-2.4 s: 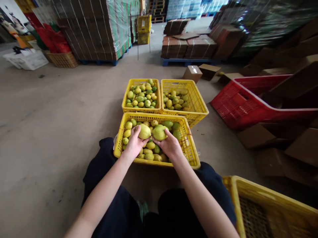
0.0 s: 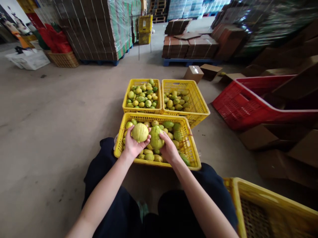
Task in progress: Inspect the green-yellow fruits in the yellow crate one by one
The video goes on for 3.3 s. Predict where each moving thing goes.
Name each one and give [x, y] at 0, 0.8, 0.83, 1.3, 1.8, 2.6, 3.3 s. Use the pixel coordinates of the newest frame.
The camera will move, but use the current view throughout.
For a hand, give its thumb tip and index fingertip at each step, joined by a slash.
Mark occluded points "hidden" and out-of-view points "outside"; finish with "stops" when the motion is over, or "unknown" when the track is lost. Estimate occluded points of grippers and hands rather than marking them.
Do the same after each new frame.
round pale yellow fruit: [140, 132] [139, 132] [139, 132] [138, 135] [144, 136] [142, 135] [146, 140]
bumpy yellow-green fruit: [157, 138] [156, 136] [156, 136] [156, 139] [160, 138] [166, 138] [168, 141]
left hand: [135, 125]/[145, 124] [134, 125]/[145, 125] [134, 125]/[145, 125] [134, 125]/[144, 128] [140, 129]/[148, 128] [137, 124]/[148, 124] [142, 128]/[146, 124]
right hand: [158, 132]/[155, 130] [155, 141]/[156, 128] [155, 141]/[156, 128] [150, 149]/[158, 129] [152, 147]/[163, 129] [168, 135]/[167, 128] [172, 131]/[168, 126]

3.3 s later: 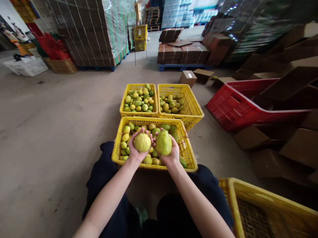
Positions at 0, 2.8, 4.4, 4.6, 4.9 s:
rough dull green fruit: hidden hidden [117, 124] [119, 124] [124, 125]
left hand: [138, 132]/[142, 128] [139, 151]/[138, 148] [109, 118]/[119, 119] [113, 117]/[123, 120] [119, 120]/[127, 118]
right hand: [167, 133]/[163, 129] [163, 150]/[162, 147] [127, 151]/[126, 149] [126, 152]/[127, 147] [140, 139]/[141, 133]

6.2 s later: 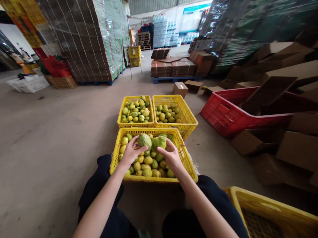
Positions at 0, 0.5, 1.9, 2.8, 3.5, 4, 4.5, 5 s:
rough dull green fruit: [145, 141] [142, 143] [138, 145] [134, 147] [138, 153] [140, 162] [140, 162] [138, 158]
oval lime-green fruit: [159, 143] [159, 147] [161, 149] [161, 153] [161, 155] [160, 164] [160, 163] [160, 159]
left hand: [149, 146]/[144, 137] [137, 139]/[147, 143] [135, 136]/[140, 138] [132, 136]/[135, 139] [138, 140]/[144, 145] [143, 153]/[149, 159] [142, 153]/[149, 159] [140, 147]/[146, 153]
right hand: [157, 147]/[159, 139] [161, 140]/[154, 145] [165, 141]/[157, 142] [161, 142]/[156, 145] [161, 143]/[154, 149] [160, 154]/[153, 159] [159, 153]/[152, 159] [159, 148]/[153, 153]

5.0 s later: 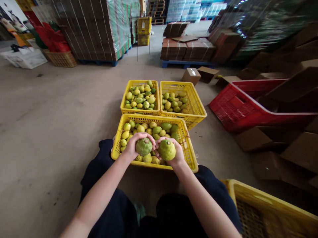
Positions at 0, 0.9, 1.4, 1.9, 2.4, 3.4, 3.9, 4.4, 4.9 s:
rough dull green fruit: [144, 146] [143, 142] [145, 149] [160, 141] [161, 148] [161, 149] [161, 142] [158, 142] [160, 140]
oval lime-green fruit: [167, 149] [159, 135] [147, 135] [142, 139] [147, 147] [148, 149] [142, 138] stops
left hand: [147, 135]/[153, 142] [143, 131]/[145, 131] [141, 130]/[146, 132] [140, 129]/[146, 134] [146, 139]/[149, 142] [148, 143]/[152, 147] [138, 127]/[146, 133] [137, 130]/[144, 130] [138, 131]/[145, 127]
right hand: [166, 138]/[160, 143] [155, 135]/[159, 125] [139, 159]/[142, 140] [150, 147]/[157, 132] [148, 155]/[156, 141] [147, 157]/[156, 142] [159, 139]/[163, 132] [160, 134]/[155, 136] [162, 135]/[159, 133]

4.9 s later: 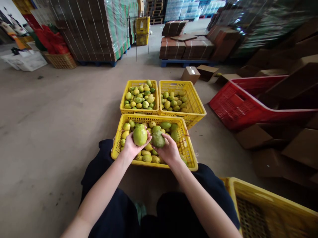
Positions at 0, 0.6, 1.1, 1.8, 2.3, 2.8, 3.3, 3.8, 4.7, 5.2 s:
rough dull green fruit: [158, 139] [158, 140] [158, 139] [158, 139] [158, 141] [161, 140] [166, 143] [168, 145] [147, 133] [135, 135]
oval lime-green fruit: [140, 136] [142, 137] [148, 140] [145, 140] [146, 140] [142, 138] [144, 143] [149, 149] [145, 146] [160, 141]
left hand: [137, 131]/[143, 126] [140, 127]/[145, 127] [143, 130]/[146, 130] [140, 130]/[146, 131] [143, 130]/[149, 131] [140, 128]/[147, 130] [144, 132]/[148, 137] [149, 137]/[155, 144] [142, 132]/[147, 132] [132, 123]/[139, 129]

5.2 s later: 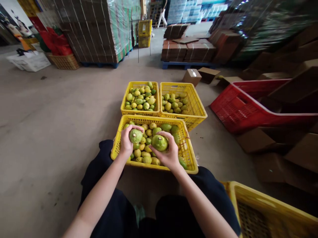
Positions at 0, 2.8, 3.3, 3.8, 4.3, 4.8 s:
oval lime-green fruit: [160, 142] [168, 145] hidden hidden hidden hidden
left hand: [132, 124]/[139, 130] [146, 154]/[142, 154] unknown
right hand: [150, 146]/[158, 134] [171, 137]/[167, 139] unknown

